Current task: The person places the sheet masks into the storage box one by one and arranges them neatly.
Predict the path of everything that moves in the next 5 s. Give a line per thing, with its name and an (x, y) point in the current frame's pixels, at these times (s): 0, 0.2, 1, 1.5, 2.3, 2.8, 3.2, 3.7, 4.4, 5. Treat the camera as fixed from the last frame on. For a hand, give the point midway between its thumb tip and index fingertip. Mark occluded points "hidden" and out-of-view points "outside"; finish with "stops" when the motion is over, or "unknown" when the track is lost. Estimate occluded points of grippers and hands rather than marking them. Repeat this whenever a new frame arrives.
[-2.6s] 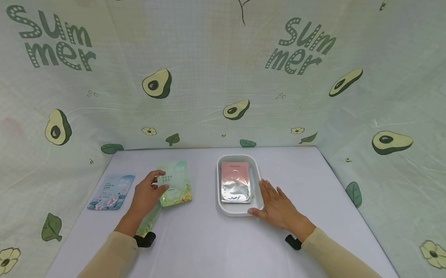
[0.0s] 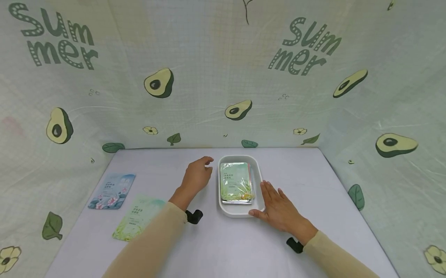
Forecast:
green floral sheet mask packet: (140, 218) (140, 218) (144, 216) (161, 203) (160, 203) (159, 193) (160, 188) (161, 188) (161, 188) (176, 179)
left hand: (212, 165) (185, 178) (144, 229) (166, 211) (161, 200) (157, 190) (155, 186) (152, 183) (153, 183) (169, 173)

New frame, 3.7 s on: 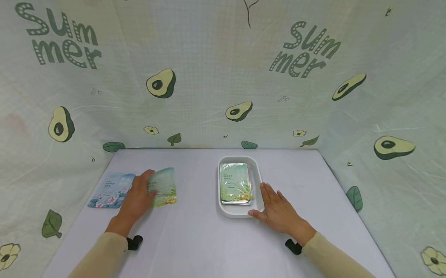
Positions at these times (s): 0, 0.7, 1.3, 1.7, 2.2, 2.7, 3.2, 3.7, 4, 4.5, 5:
green floral sheet mask packet: (161, 188) (161, 187) (177, 179) (202, 174) (227, 174) (237, 176) (237, 178) (236, 181) stops
left hand: (152, 182) (153, 182) (169, 172) (196, 169) (222, 169) (232, 170) (233, 172) (224, 167) (200, 171) (121, 189) (123, 194)

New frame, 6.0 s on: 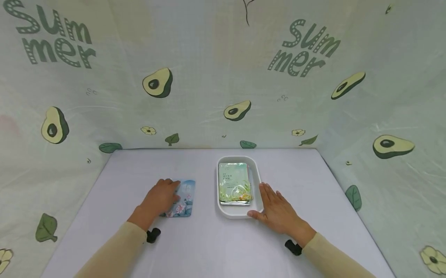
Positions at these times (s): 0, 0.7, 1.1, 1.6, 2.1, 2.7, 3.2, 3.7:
blue floral sheet mask packet: (177, 198) (177, 197) (176, 186) (176, 187) (174, 187) (188, 180) (225, 176) (237, 178)
left hand: (178, 194) (175, 191) (171, 181) (171, 180) (167, 183) (180, 174) (219, 171) (232, 173)

